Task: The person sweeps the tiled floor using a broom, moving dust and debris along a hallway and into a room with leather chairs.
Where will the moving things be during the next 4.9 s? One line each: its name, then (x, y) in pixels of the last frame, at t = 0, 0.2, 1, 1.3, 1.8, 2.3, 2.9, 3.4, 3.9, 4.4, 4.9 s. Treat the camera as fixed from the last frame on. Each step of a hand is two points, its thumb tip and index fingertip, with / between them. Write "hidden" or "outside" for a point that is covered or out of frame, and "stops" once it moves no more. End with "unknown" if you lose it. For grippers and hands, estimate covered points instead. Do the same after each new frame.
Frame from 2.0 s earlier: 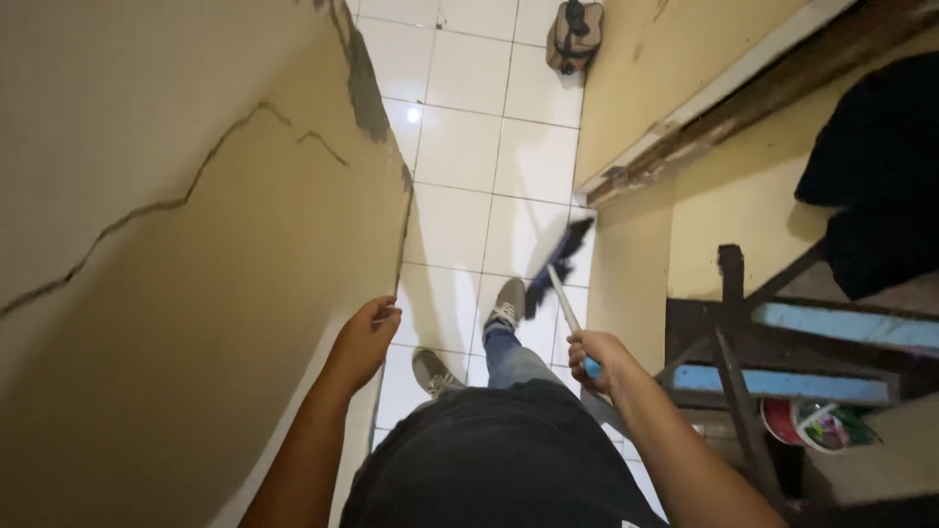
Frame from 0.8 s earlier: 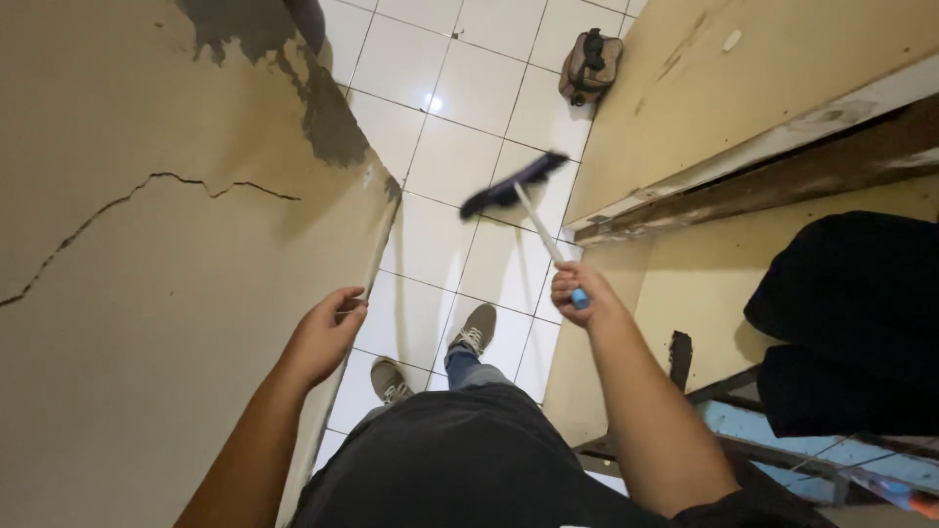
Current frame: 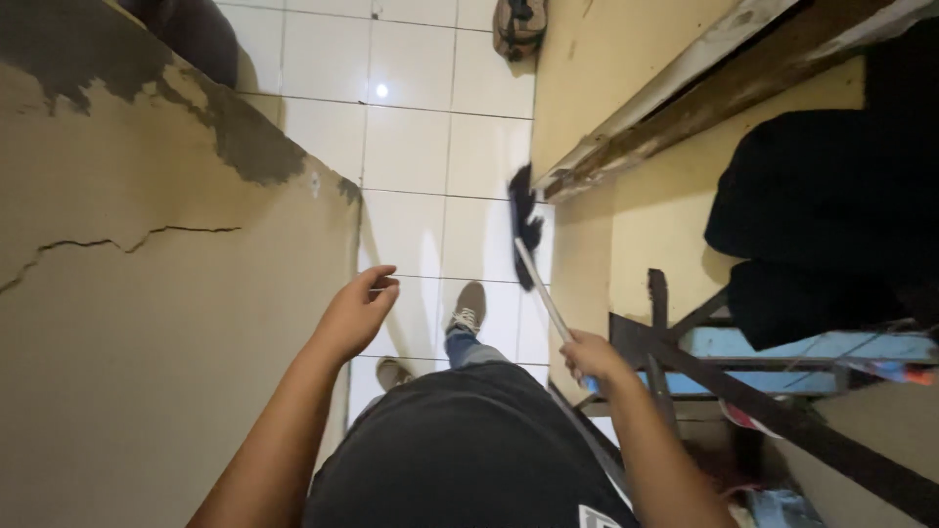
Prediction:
broom with dark bristles and blue-tipped handle: (538, 285) (511, 239) (484, 175) (497, 185) (455, 112) (490, 107) (482, 70) outside (464, 19) outside outside
left hand: (394, 289)/(392, 270) (394, 284)/(391, 264) (345, 263)/(345, 249) (357, 186)/(351, 155) (328, 130)/(319, 87) (325, 101)/(314, 70) (344, 52)/(330, 31) (322, 68)/(310, 49) (347, 5)/outside outside (463, 24)/(475, 29)
right hand: (566, 346)/(561, 342) (558, 301)/(553, 293) (527, 244)/(540, 255) (528, 253)/(534, 258) (494, 174)/(507, 186) (505, 154)/(516, 156) (506, 107)/(516, 107) (515, 41)/(524, 44) (510, 64)/(516, 67) (491, 8)/(486, 19) outside

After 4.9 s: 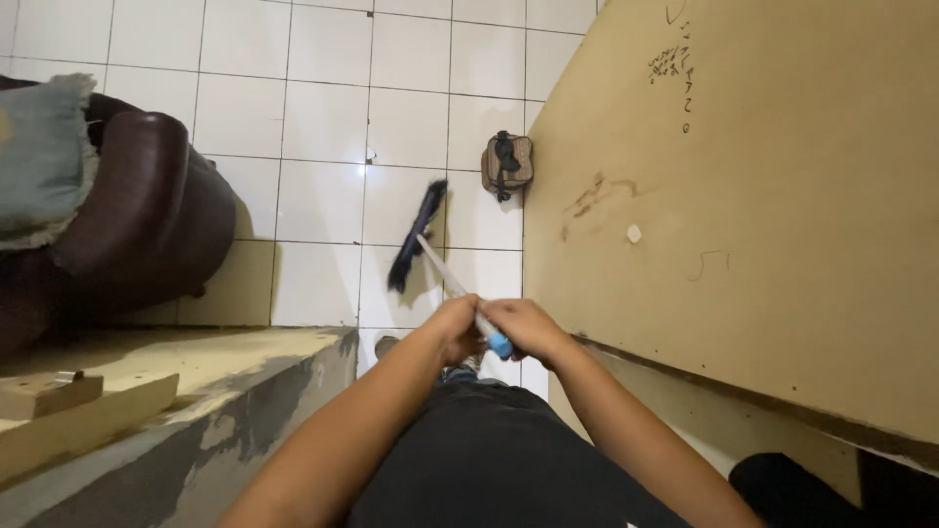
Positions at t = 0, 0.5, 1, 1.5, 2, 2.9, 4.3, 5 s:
broom with dark bristles and blue-tipped handle: (445, 271) (411, 278) (412, 283) (419, 284) (411, 252) (392, 171) (317, 117) (281, 95)
left hand: (478, 303)/(489, 307) (424, 322)/(433, 325) (426, 327)/(437, 330) (439, 305)/(454, 315) (352, 337)/(363, 343) (297, 264)/(311, 263) (302, 284)/(300, 290) (192, 230)/(197, 235)
right hand: (495, 304)/(486, 312) (614, 230)/(617, 229) (581, 246)/(574, 244) (431, 301)/(421, 324) (446, 291)/(453, 297) (454, 153)/(460, 160) (384, 49)/(396, 61) (331, 56)/(337, 57)

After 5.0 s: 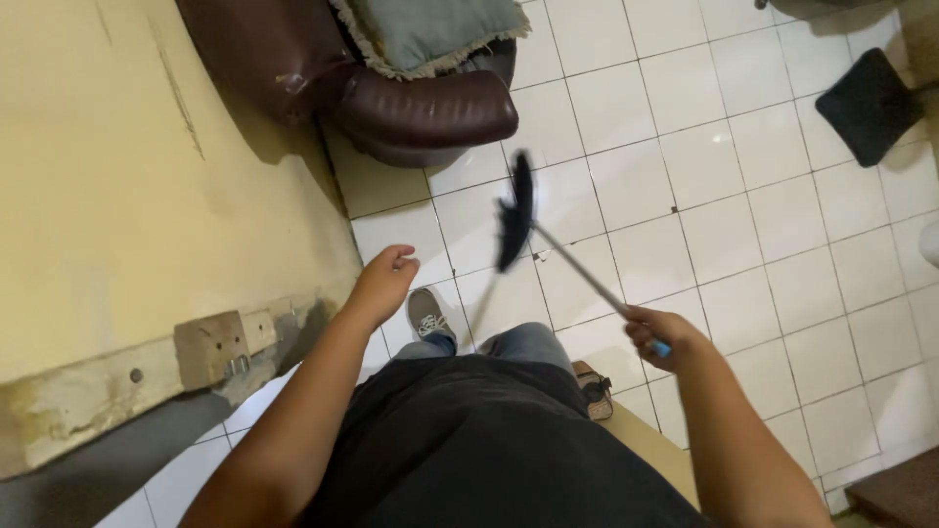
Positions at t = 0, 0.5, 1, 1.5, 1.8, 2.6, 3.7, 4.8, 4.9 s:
broom with dark bristles and blue-tipped handle: (574, 264) (543, 258) (699, 285) (661, 255) (610, 251) (736, 224) (687, 133) (828, 110) (745, 105)
left hand: (416, 262)/(413, 252) (450, 259)/(441, 251) (558, 249)/(543, 241) (597, 232)/(576, 222) (631, 221)/(607, 208) (614, 189)/(596, 185) (571, 62)/(561, 68) (717, 77)/(693, 78) (744, 67)/(718, 68)
right hand: (627, 307)/(628, 316) (632, 300)/(622, 313) (773, 336)/(754, 338) (744, 298)/(718, 304) (650, 288)/(648, 291) (792, 286)/(777, 291) (676, 183)/(674, 193) (885, 164)/(886, 175) (797, 158)/(773, 158)

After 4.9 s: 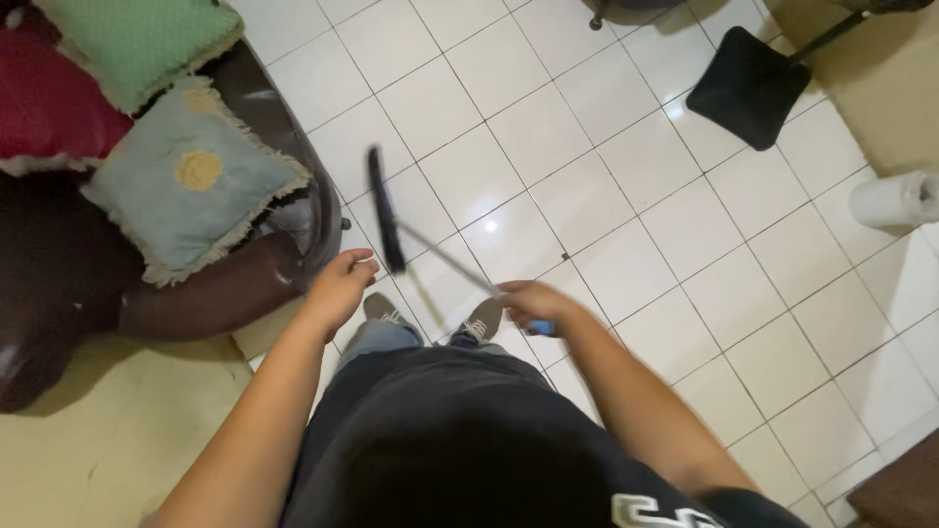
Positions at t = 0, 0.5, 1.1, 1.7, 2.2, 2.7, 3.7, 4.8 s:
broom with dark bristles and blue-tipped handle: (443, 257) (559, 263) (378, 198) (477, 168) (361, 118) (549, 126) (413, 25) outside
left hand: (371, 266)/(371, 256) (389, 242)/(390, 234) (248, 209)/(257, 207) (236, 173)/(239, 153) (260, 125)/(263, 100) (379, 74)/(388, 51) outside outside
right hand: (504, 301)/(500, 292) (598, 323)/(601, 336) (444, 235)/(441, 241) (508, 215)/(510, 223) (416, 166)/(418, 175) (586, 183)/(588, 196) (456, 75)/(456, 87) (366, 20)/(366, 29)

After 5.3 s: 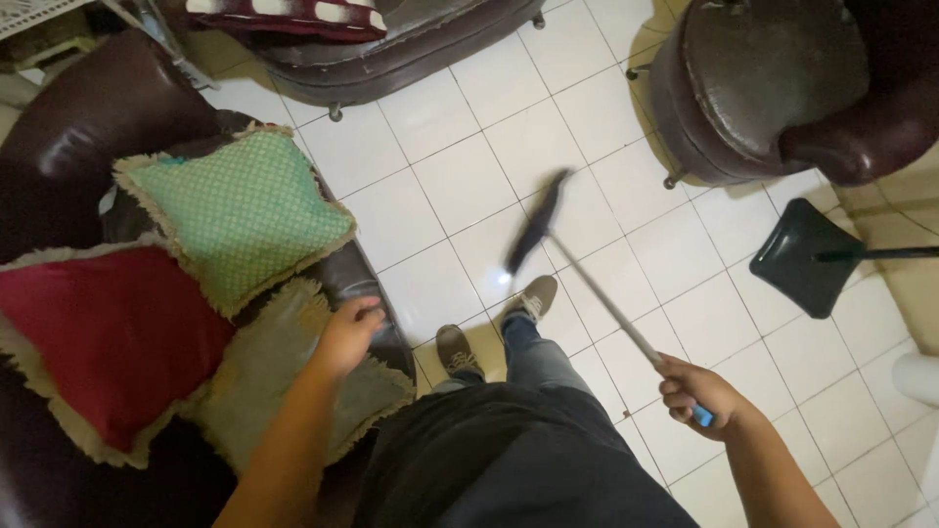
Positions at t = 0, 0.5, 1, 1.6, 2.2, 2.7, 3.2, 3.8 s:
broom with dark bristles and blue-tipped handle: (596, 289) (497, 248) (700, 237) (554, 211) (608, 195) (415, 173) (556, 151) (442, 144)
left hand: (379, 313)/(376, 302) (444, 263)/(438, 254) (511, 226)/(501, 220) (556, 162)/(543, 153) (440, 171)/(433, 161) (350, 145)/(348, 140) (319, 155)/(320, 154) (393, 81)/(385, 75)
right hand: (661, 364)/(649, 362) (545, 286)/(539, 279) (738, 297)/(739, 302) (597, 251)/(593, 254) (644, 258)/(637, 256) (466, 203)/(465, 209) (589, 201)/(590, 207) (488, 173)/(485, 175)

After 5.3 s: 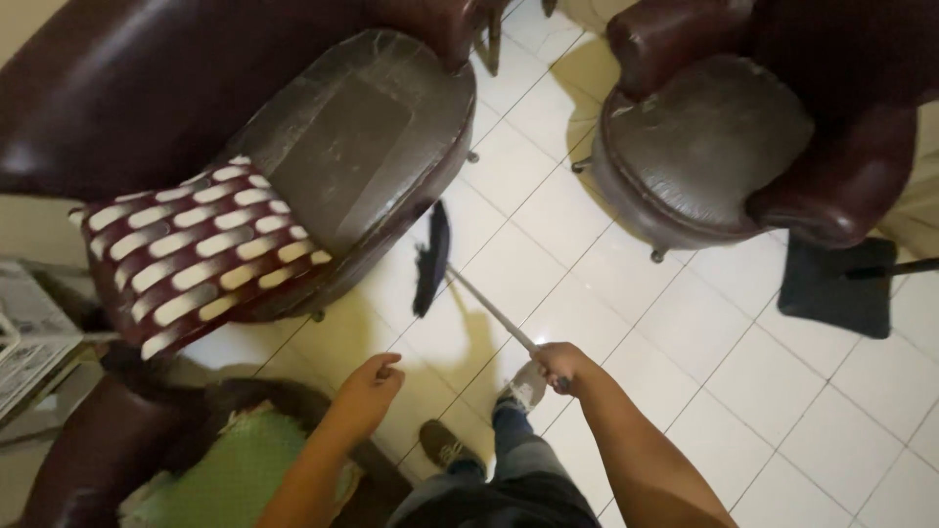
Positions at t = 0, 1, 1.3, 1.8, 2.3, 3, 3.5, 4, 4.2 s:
broom with dark bristles and blue-tipped handle: (489, 307) (616, 328) (515, 298) (545, 352) (455, 290) (572, 352) (427, 287) (569, 360) (549, 330)
left hand: (401, 374)/(399, 359) (454, 317)/(454, 302) (438, 287)/(444, 274) (360, 266)/(369, 256) (363, 237)/(379, 222) (339, 220)/(356, 207) (355, 230)/(371, 213) (351, 236)/(366, 221) (373, 240)/(387, 226)
right hand: (534, 354)/(533, 360) (624, 378)/(637, 393) (537, 353)/(547, 366) (552, 416)/(548, 426) (485, 363)/(489, 355) (550, 400)/(550, 400) (467, 348)/(459, 345) (557, 414)/(554, 420) (538, 390)/(540, 390)

